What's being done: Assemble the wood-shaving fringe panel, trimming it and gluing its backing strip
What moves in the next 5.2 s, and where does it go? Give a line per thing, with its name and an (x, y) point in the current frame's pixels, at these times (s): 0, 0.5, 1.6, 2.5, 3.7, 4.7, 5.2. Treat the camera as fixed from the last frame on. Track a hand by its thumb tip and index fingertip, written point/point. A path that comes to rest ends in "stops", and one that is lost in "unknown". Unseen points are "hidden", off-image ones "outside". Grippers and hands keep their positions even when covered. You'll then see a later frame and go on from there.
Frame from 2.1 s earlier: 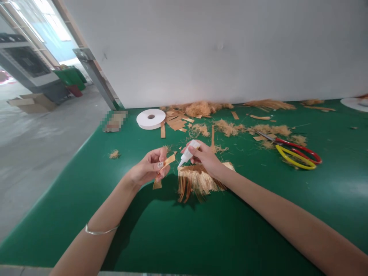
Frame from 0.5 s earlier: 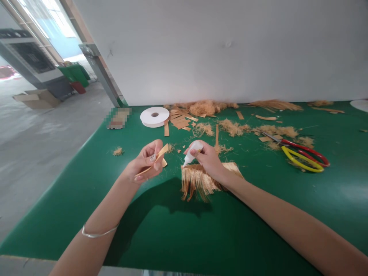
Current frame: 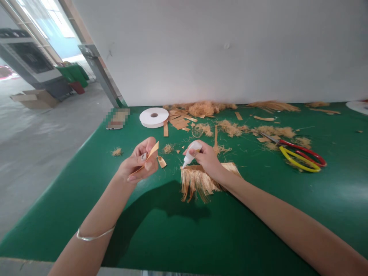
white glue bottle with yellow label: (191, 152) (191, 153) (191, 150) (192, 149) (200, 146) (194, 147) (192, 148)
tan backing strip: (147, 159) (145, 158) (163, 181) (178, 197) stops
left hand: (147, 161)/(147, 155) (146, 161)/(146, 153) (171, 179)/(178, 166) (180, 194)/(187, 169) stops
right hand: (187, 148)/(188, 151) (186, 150)/(189, 151) (186, 151)/(187, 151) (186, 148)/(189, 149) (198, 138)/(199, 136) (189, 146)/(190, 142) (187, 148)/(189, 145)

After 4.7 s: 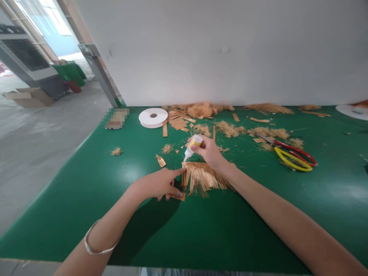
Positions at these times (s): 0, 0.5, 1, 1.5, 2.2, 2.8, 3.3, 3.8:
white glue bottle with yellow label: (193, 146) (191, 148) (191, 149) (190, 148) (194, 147) (200, 137) (204, 125) (357, 82)
right hand: (188, 146)/(189, 142) (186, 148)/(188, 145) (186, 151)/(190, 149) (185, 150)/(191, 149) (186, 149)/(193, 146) (197, 134)/(198, 134) (211, 121)/(205, 120) (351, 85)/(331, 74)

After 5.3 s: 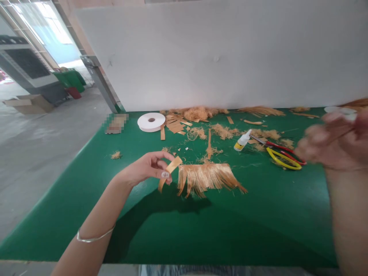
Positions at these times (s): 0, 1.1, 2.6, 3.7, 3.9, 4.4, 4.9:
tan backing strip: (168, 171) (191, 191) (182, 178) stops
left hand: (169, 176)/(174, 164) (199, 190)/(185, 184) (182, 182)/(186, 180) stops
right hand: (348, 101)/(285, 109) (193, 175)/(197, 179) (180, 165)/(186, 168) (180, 166)/(187, 168) (180, 166)/(187, 168) (181, 162)/(187, 166) (186, 164)/(189, 165)

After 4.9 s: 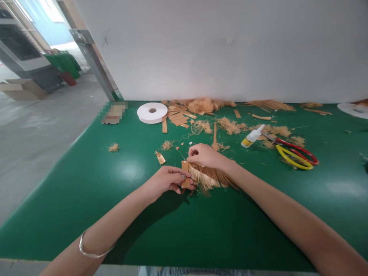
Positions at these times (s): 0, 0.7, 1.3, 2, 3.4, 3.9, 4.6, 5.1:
left hand: (185, 181)/(191, 178) (185, 181)/(191, 179) (182, 173)/(182, 166) (189, 179)/(186, 164) (193, 188)/(186, 164) (192, 192)/(185, 164) stops
right hand: (189, 159)/(193, 161) (185, 161)/(191, 163) (189, 151)/(196, 154) (254, 131)/(250, 149) (205, 172)/(198, 138) (192, 187)/(215, 192) (197, 147)/(197, 107) (220, 100)/(194, 98)

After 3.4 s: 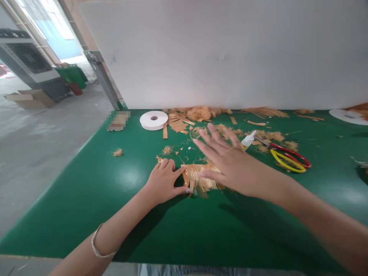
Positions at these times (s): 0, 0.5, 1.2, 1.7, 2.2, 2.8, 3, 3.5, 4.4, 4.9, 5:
right hand: (201, 173)/(195, 144) (190, 188)/(212, 193) (194, 151)/(193, 117) (208, 113)/(189, 109) (192, 130)/(172, 123) (198, 156)/(199, 135) (197, 166)/(192, 150) unknown

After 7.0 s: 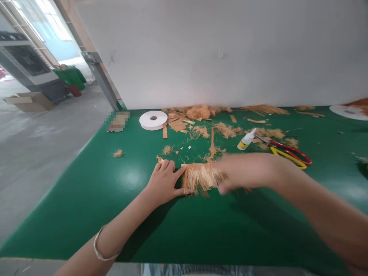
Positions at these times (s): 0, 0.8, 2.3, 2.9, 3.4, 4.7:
scissors with red and yellow handles: (281, 150) (281, 150) (281, 150) (285, 149) (295, 148) (223, 166)
right hand: (205, 181)/(196, 164) (226, 148)/(237, 161) (328, 139)/(324, 144) (284, 157)/(288, 151) (289, 155)/(292, 151) (234, 172)/(228, 168)

